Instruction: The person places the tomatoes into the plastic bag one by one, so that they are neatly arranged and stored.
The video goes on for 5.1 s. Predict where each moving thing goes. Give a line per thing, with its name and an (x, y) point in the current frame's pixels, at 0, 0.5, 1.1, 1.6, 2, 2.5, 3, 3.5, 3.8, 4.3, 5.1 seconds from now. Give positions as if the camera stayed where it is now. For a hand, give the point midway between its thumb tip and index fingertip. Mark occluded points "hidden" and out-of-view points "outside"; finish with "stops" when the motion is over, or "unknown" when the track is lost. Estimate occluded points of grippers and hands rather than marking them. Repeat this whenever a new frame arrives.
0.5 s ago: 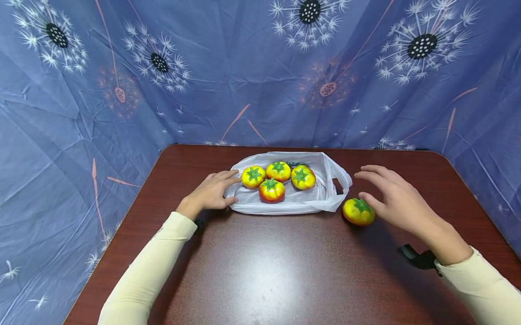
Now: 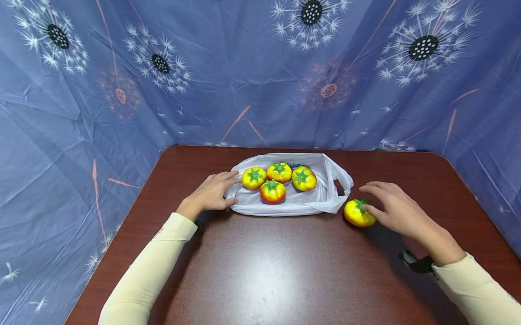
yellow tomato with green top: (360, 213) (360, 213) (357, 215) (356, 212) (357, 214) (372, 199) (374, 188) (365, 181) (350, 182) (335, 185) (302, 192)
right hand: (368, 200) (368, 211) (364, 217) (364, 215) (365, 215) (379, 202) (382, 191) (370, 186) (356, 187) (342, 189) (307, 194)

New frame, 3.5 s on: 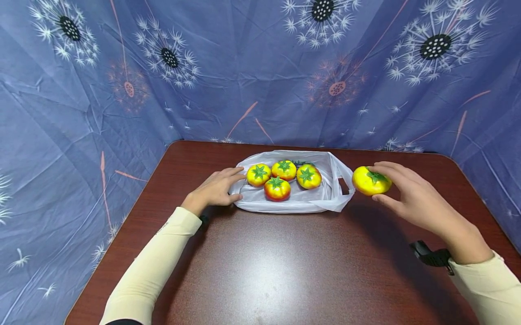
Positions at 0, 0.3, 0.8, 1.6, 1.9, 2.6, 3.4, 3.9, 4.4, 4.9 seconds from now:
yellow tomato with green top: (372, 181) (358, 181) (342, 184) (308, 190) (304, 191) stops
right hand: (376, 185) (363, 186) (348, 188) (313, 192) (308, 194) (305, 196) (304, 196) (306, 194) stops

